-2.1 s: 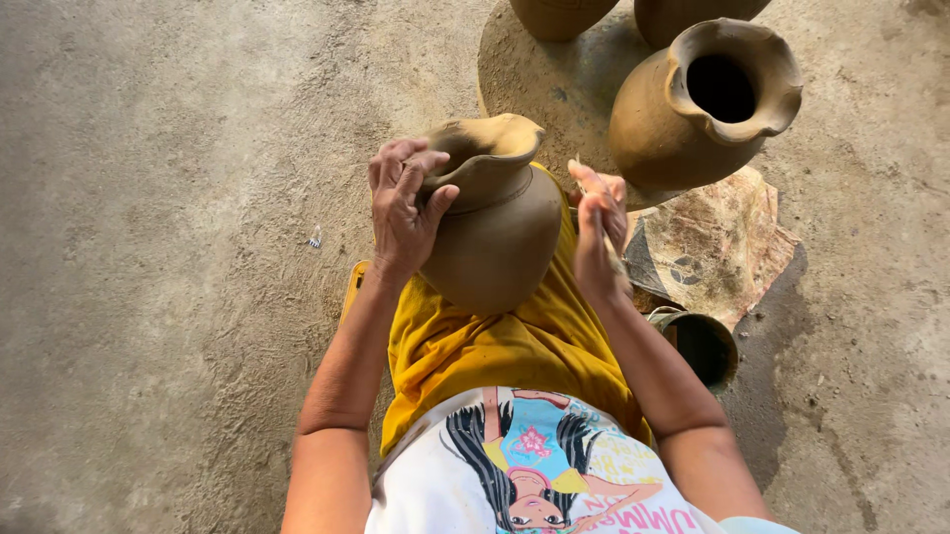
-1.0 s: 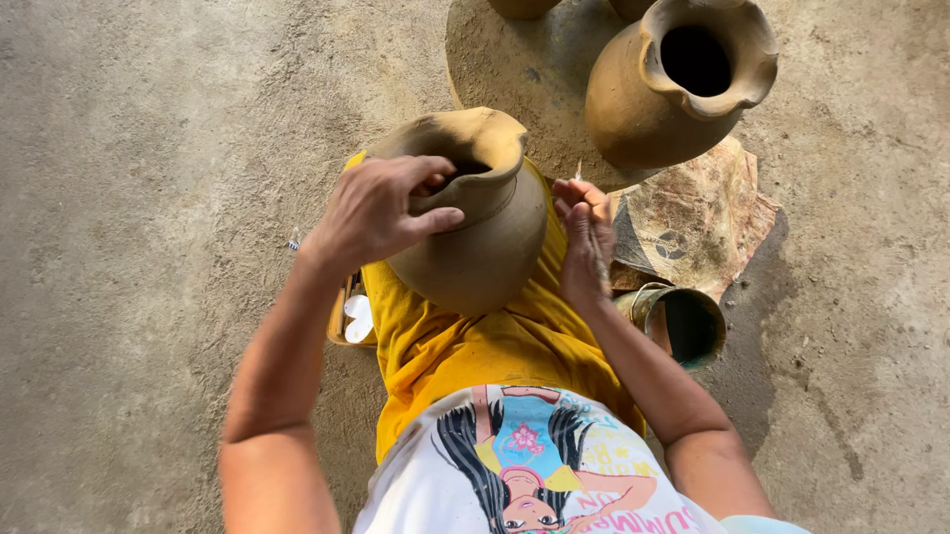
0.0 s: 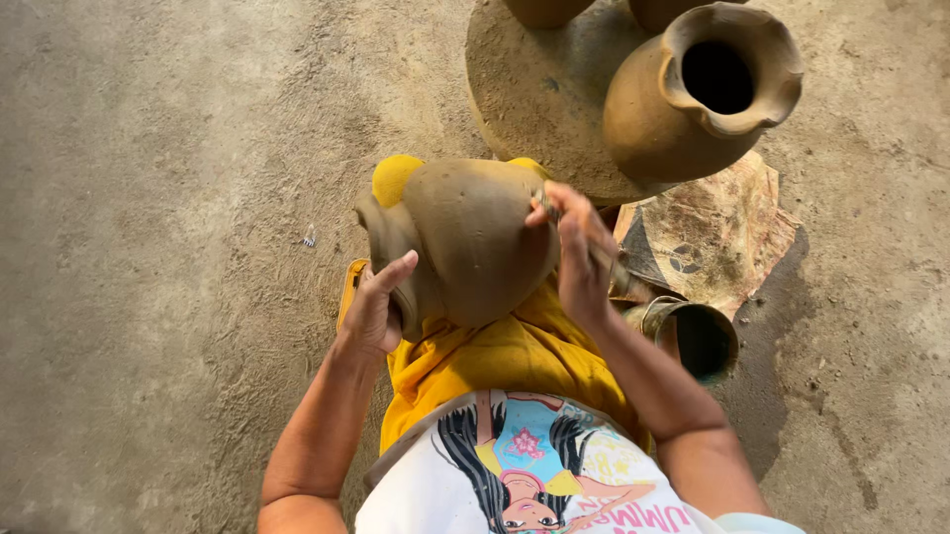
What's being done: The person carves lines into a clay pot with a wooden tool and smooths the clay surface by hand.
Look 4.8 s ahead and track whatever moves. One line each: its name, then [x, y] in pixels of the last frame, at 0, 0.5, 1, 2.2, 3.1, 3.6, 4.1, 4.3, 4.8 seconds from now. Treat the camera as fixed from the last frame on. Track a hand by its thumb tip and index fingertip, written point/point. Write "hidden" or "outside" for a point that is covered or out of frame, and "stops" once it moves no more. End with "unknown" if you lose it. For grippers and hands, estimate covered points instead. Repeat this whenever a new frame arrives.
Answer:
small clay pot with wavy rim: [463, 245] [463, 251] [459, 251] [456, 223] [460, 225] [461, 221] [461, 219] stops
thin wooden carving tool: [591, 246] [566, 301] [550, 300] [550, 215] [556, 233] [555, 249] [554, 261] [554, 263] [553, 272]
left hand: [412, 254]/[422, 233] [419, 263]/[438, 241] [413, 259]/[430, 242] [402, 215]/[430, 197] [406, 208]/[433, 196] [398, 195]/[424, 181] [392, 183]/[420, 174] [390, 173]/[417, 168] [387, 169]/[418, 161]
right hand: [569, 219]/[544, 195] [526, 264]/[529, 256] [508, 261]/[513, 257] [504, 192]/[508, 192] [517, 209]/[519, 209] [519, 216]/[521, 216] [517, 224]/[523, 225] [518, 226]/[524, 226] [519, 234]/[525, 236]

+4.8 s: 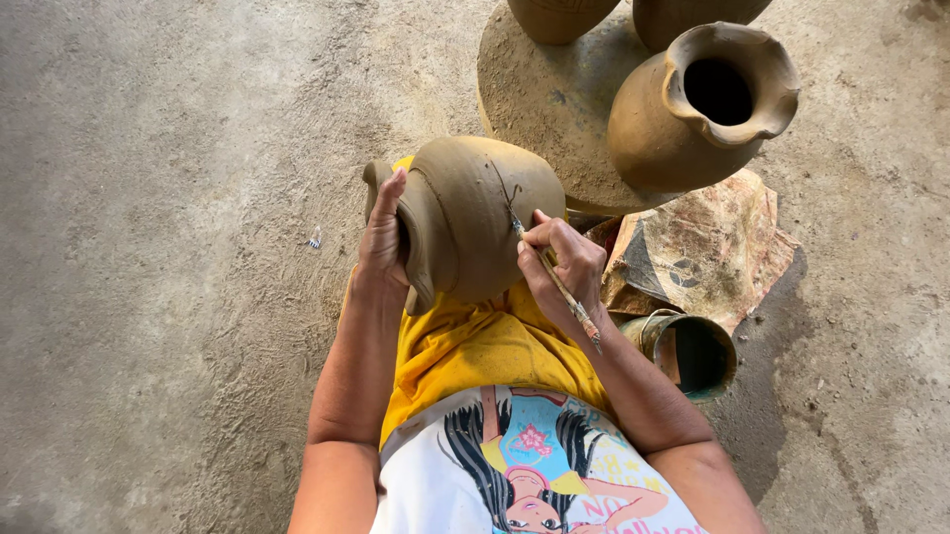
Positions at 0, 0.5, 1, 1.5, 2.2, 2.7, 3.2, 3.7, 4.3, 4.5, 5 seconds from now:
small clay pot with wavy rim: [466, 220] [469, 214] [471, 245] [466, 239] [461, 235] stops
thin wooden carving tool: [557, 280] [559, 281] [561, 198] [554, 212] [556, 245] [555, 262] [553, 276] [555, 286] [562, 156] [553, 175] [565, 210]
left hand: [397, 173]/[426, 167] [377, 197]/[407, 176] [385, 183]/[440, 187] [381, 180]/[430, 178] [379, 173]/[426, 173] [376, 169]/[412, 164] [374, 161]/[424, 161] [363, 177]/[428, 177] [375, 176]/[455, 191] [384, 177]/[440, 187] [392, 182]/[444, 181]
right hand: [525, 242]/[530, 244] [529, 238]/[534, 239] [521, 190]/[528, 189] [516, 198]/[522, 195] [520, 219]/[524, 214] [520, 229]/[525, 224] [520, 238]/[529, 238] [522, 242]/[530, 246] [525, 168]/[525, 172] [517, 175]/[522, 179] [524, 197]/[531, 194]

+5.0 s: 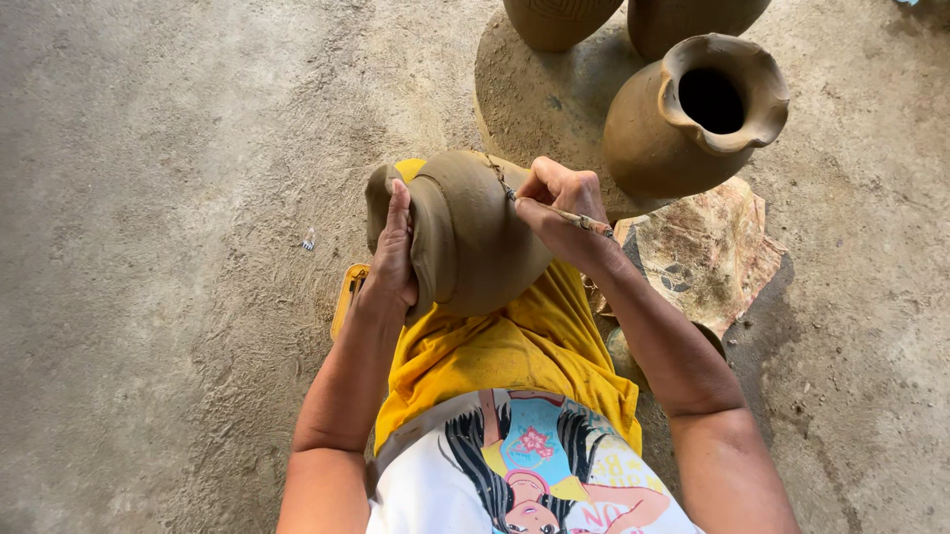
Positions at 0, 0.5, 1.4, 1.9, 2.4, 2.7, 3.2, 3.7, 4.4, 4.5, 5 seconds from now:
thin wooden carving tool: [564, 215] [565, 218] [568, 235] [567, 256] [563, 275] [562, 284] [562, 294] [568, 189] [569, 232] [569, 235] [571, 261]
left hand: [393, 185]/[444, 185] [394, 182]/[442, 188] [395, 186]/[441, 191] [393, 185]/[430, 185] [393, 176]/[439, 184] [389, 173]/[434, 179] [388, 165]/[436, 172] [366, 175]/[426, 165] [388, 187]/[423, 182] [386, 187]/[428, 182] [383, 174]/[410, 164]
right hand: [524, 202]/[530, 199] [526, 203]/[532, 201] [518, 208]/[523, 208] [519, 222]/[526, 220] [517, 230]/[529, 228] [517, 236]/[529, 236] [521, 242]/[531, 242] [515, 187]/[522, 185] [519, 210]/[527, 208] [518, 211]/[525, 209] [524, 227]/[532, 224]

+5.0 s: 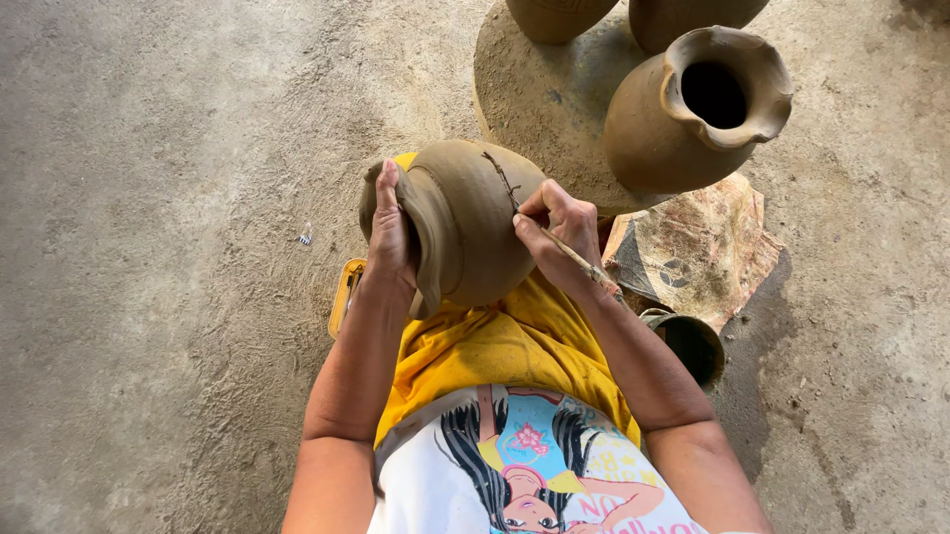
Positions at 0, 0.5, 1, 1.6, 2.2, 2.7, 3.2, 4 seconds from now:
thin wooden carving tool: [568, 254] [568, 273] [564, 297] [556, 169] [567, 219] [566, 252] [561, 276] [587, 169]
left hand: [379, 165]/[406, 155] [379, 161]/[403, 153] [372, 214]/[450, 217] [378, 178]/[436, 173] [380, 172]/[425, 168] [376, 170]/[422, 163] [375, 162]/[428, 157] [371, 176]/[450, 176]
right hand: [521, 219]/[529, 216] [521, 227]/[531, 225] [523, 245]/[536, 244] [506, 175]/[515, 173] [515, 199]/[523, 196] [517, 215]/[527, 213] [516, 229]/[528, 228] [525, 164]/[534, 163]

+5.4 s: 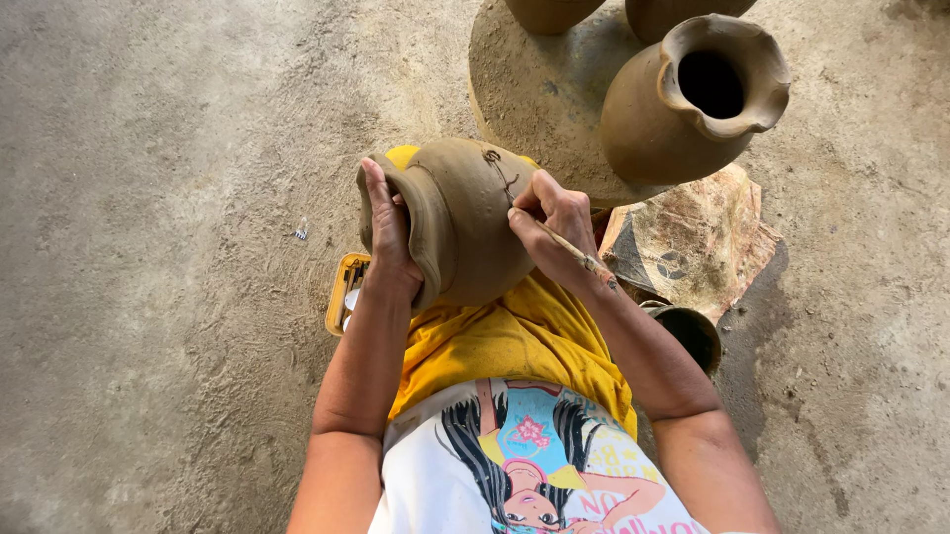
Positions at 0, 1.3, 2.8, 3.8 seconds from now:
thin wooden carving tool: [566, 246] [567, 250] [557, 147] [569, 241]
left hand: [361, 164]/[415, 178] [361, 149]/[417, 156] [369, 151]/[427, 157] [377, 151]/[434, 160]
right hand: [515, 211]/[524, 208] [516, 213]/[526, 210] [501, 151]/[509, 149] [517, 205]/[527, 204]

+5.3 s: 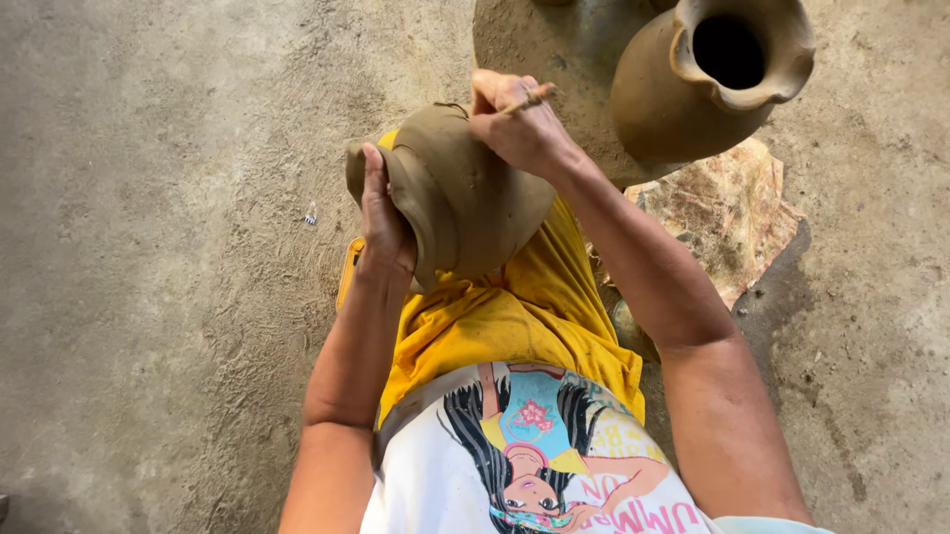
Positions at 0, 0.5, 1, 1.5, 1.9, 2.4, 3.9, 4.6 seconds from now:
thin wooden carving tool: [522, 102] [548, 154] [558, 203] [563, 246] [558, 265] [565, 250] [563, 243] [564, 273]
left hand: [361, 153]/[417, 143] [374, 155]/[441, 150] [369, 151]/[432, 146] [369, 147]/[428, 143] [364, 139]/[423, 135] [371, 153]/[448, 166] [348, 146]/[429, 144] [343, 144]/[433, 142]
right hand: [480, 121]/[483, 125] [500, 154]/[507, 149] [508, 178]/[517, 176] [512, 203]/[525, 201] [513, 218]/[526, 216] [517, 212]/[528, 211] [513, 211]/[524, 206] [515, 228]/[526, 225]

